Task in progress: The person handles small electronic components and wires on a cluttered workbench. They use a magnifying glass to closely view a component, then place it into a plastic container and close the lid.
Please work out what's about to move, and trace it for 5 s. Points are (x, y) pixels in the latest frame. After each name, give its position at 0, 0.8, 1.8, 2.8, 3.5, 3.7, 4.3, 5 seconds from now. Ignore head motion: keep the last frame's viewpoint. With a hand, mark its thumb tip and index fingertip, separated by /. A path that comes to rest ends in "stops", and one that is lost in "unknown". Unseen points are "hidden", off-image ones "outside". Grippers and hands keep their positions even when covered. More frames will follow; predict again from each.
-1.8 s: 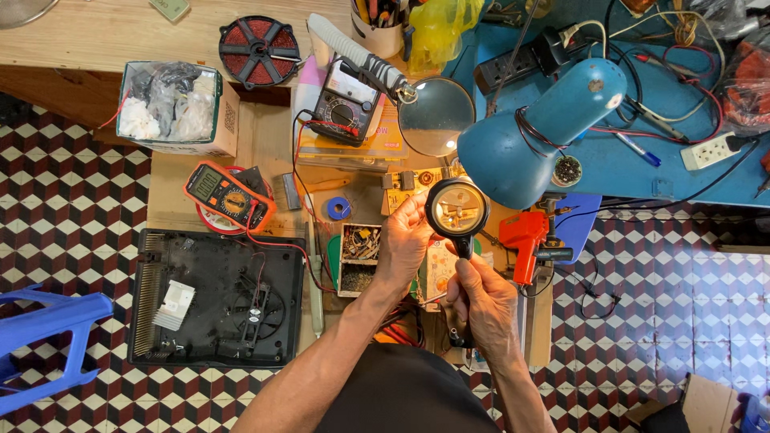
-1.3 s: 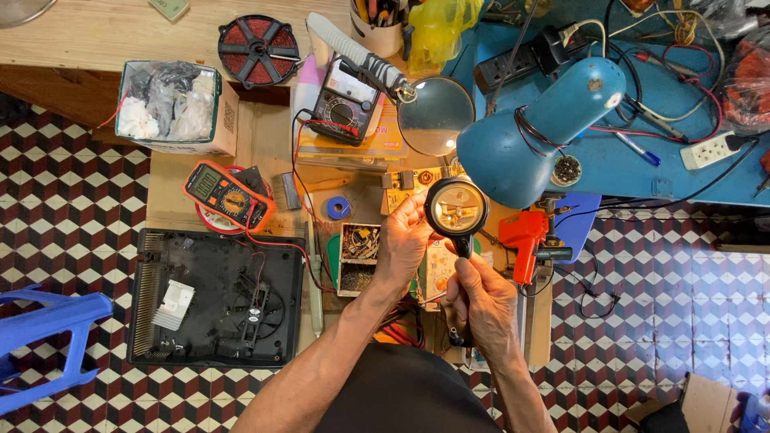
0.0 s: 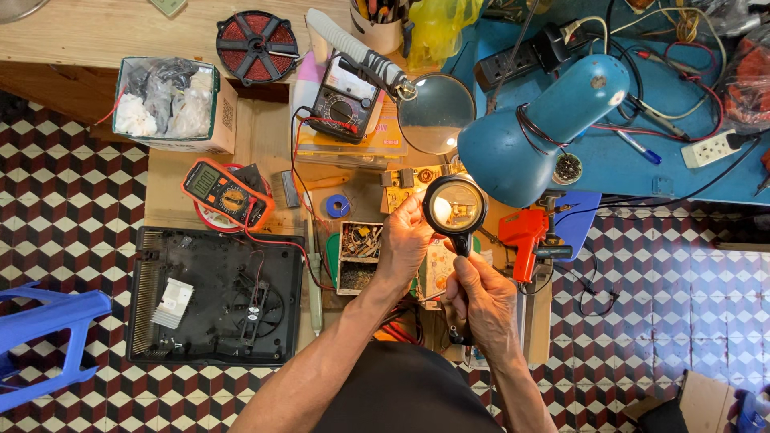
black handheld magnifying glass: (456, 209) (456, 210) (453, 210) (712, 204) outside (768, 77) hidden hidden
small black electronic component: (458, 210) (460, 211) (455, 211) (445, 244) (439, 265) (432, 251) (342, 267) (243, 284)
small black electronic component: hidden hidden hidden hidden hidden hidden (407, 281) (313, 307)
left hand: (444, 212)/(447, 190) (445, 213)/(445, 190) (442, 214)/(445, 194) (437, 250)/(438, 241) (433, 264)/(435, 256) (423, 257)/(425, 247) (357, 285)/(368, 276) (230, 286)/(242, 273)
right hand: (461, 263)/(447, 247) (462, 263)/(446, 247) (459, 264)/(445, 248) (674, 252)/(650, 262) (706, 123)/(696, 124) (685, 155)/(706, 139) (410, 269)/(402, 269) (323, 303)/(321, 296)

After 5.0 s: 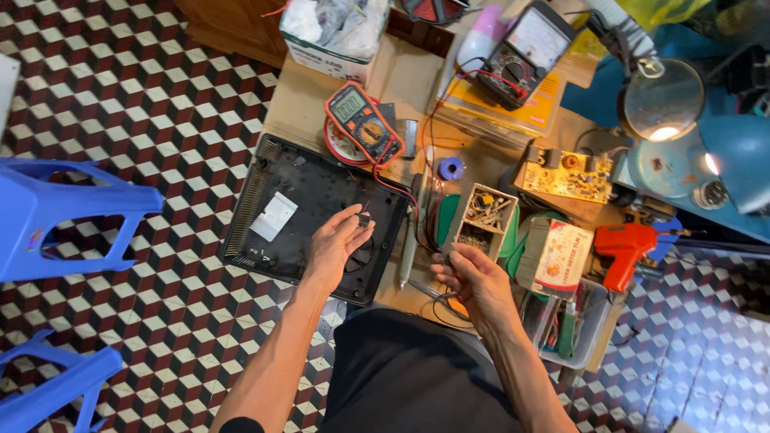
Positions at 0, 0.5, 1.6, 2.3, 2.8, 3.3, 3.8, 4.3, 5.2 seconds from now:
small black electronic component: (363, 220) (355, 239) hidden hidden hidden hidden hidden hidden hidden
small black electronic component: (443, 257) (430, 233) (417, 81) hidden hidden hidden hidden hidden hidden
orange digital multimeter: (363, 124) (363, 124) (363, 124) (363, 124) (363, 124) (363, 124) (363, 124) (349, 133) (345, 199)
left hand: (354, 218)/(360, 209) (343, 231)/(353, 226) (362, 215)/(360, 206) (380, 186)/(389, 198) (386, 200)/(384, 184) (363, 256)/(380, 238) (336, 238)/(338, 221) (339, 165)/(336, 141) (333, 214)/(338, 165)
right hand: (459, 256)/(450, 249) (445, 239)/(435, 229) (432, 89)/(425, 88) (498, 242)/(475, 251) (449, 238)/(473, 205) (417, 222)/(424, 204) (411, 289)/(416, 260) (387, 289)/(405, 269) (376, 287)/(396, 269)

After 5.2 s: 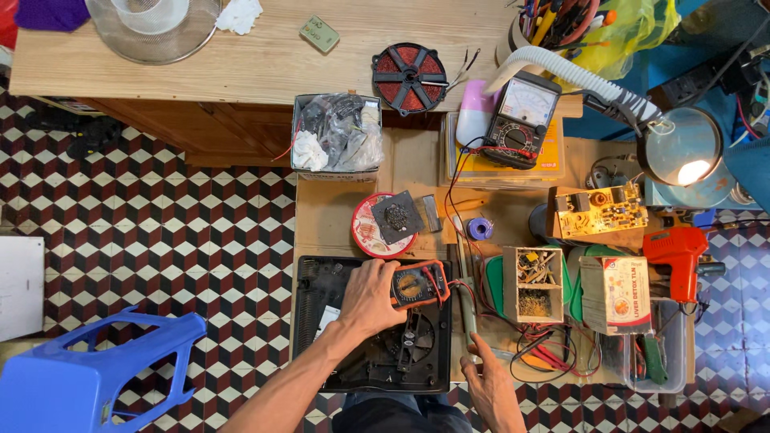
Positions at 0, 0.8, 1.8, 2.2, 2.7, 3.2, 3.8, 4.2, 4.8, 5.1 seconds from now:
orange digital multimeter: (407, 286) (396, 225) (404, 213) stops
white and red cardboard box lid: (621, 295) (621, 295) (621, 295) (621, 295) (621, 295) (621, 295) (621, 295) (635, 273) (633, 273) (591, 268)
two-compartment box of screws: (535, 285) (535, 285) (535, 285) (535, 285) (535, 285) (535, 285) (535, 285) (515, 258) (521, 263) (523, 269)
left hand: (406, 311)/(395, 263) (394, 197)/(378, 169) (431, 288)/(432, 277) (484, 359)/(484, 344) (530, 379)/(514, 362) (558, 369)/(546, 350) (532, 292)/(510, 276) (501, 282)/(486, 271) (505, 288)/(496, 290) (516, 279)/(500, 274)
right hand: (465, 362)/(476, 335) (444, 350)/(453, 322) (476, 351)/(472, 350) (524, 397)/(525, 363) outside/(572, 420) (580, 400)/(559, 365) (656, 345)/(654, 322) (642, 293)/(672, 267) (635, 293)/(645, 258) (583, 290)/(611, 248)

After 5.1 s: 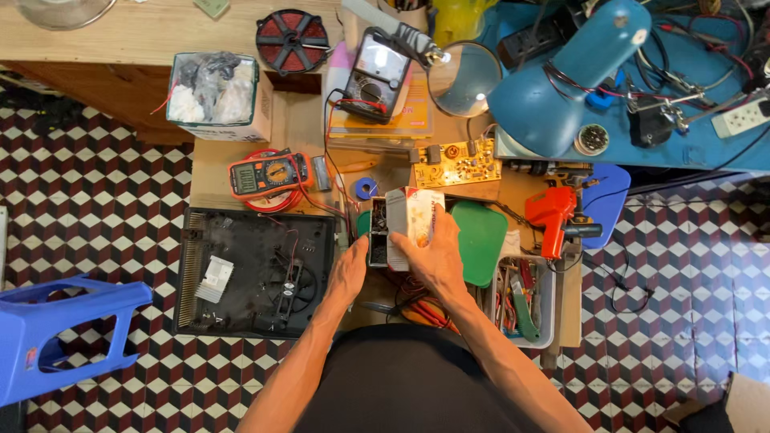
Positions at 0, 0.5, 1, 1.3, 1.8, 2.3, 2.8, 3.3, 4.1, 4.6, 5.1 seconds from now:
white and red cardboard box lid: (416, 224) (377, 224) (383, 225) (381, 225) (333, 239) (215, 267) (231, 256) stops
two-compartment box of screws: (380, 232) (378, 256) (385, 262) (386, 262) (352, 275) (234, 296) hidden hidden hidden hidden hidden
green plastic lid: (363, 225) (363, 225) (363, 225) (363, 225) (363, 225) (363, 225) (363, 225) (399, 244) (399, 236) (394, 231) (294, 258)
white plastic container of components: hidden hidden hidden hidden hidden hidden hidden hidden hidden (416, 233) (382, 243)
left hand: (363, 238)/(365, 239) (374, 240)/(355, 234) (378, 238)/(366, 237) (373, 238)/(373, 237) (333, 257)/(340, 250) (216, 284)/(210, 288) (400, 274)/(386, 206) (400, 276)/(397, 205) (406, 256)/(402, 202) (406, 257)/(387, 190) (300, 244)/(288, 230)
right hand: (396, 241)/(437, 206) (379, 246)/(397, 215) (379, 243)/(409, 204) (392, 232)/(405, 210) (374, 261)/(380, 234) (440, 249)/(446, 240) (416, 218)/(419, 211) (421, 216)/(423, 210) (437, 216)/(432, 215) (431, 224)/(416, 223) (423, 252)/(418, 246)

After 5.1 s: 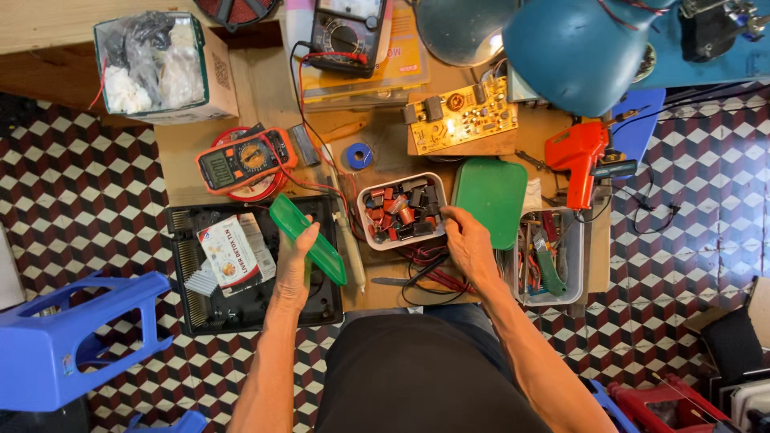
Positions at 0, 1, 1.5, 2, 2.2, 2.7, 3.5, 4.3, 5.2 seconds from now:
green plastic lid: (308, 239) (300, 255) stops
small clear plastic packet: hidden (421, 216) (431, 206) (431, 205) (432, 205) (443, 203) (455, 202) stops
left hand: (312, 232)/(297, 209) (364, 231)/(361, 214) (389, 237)/(392, 204) (367, 241)/(383, 227) (373, 241)/(384, 234) (418, 233)/(422, 209) (403, 230)/(393, 218) (422, 226)/(419, 190) (407, 237)/(407, 218)
right hand: (449, 220)/(443, 212) (426, 230)/(435, 224) (436, 219)/(441, 215) (437, 221)/(440, 214) (440, 220)/(441, 214) (456, 217)/(454, 209) (471, 215)/(468, 204) (471, 216)/(466, 205) (468, 218)/(462, 207)

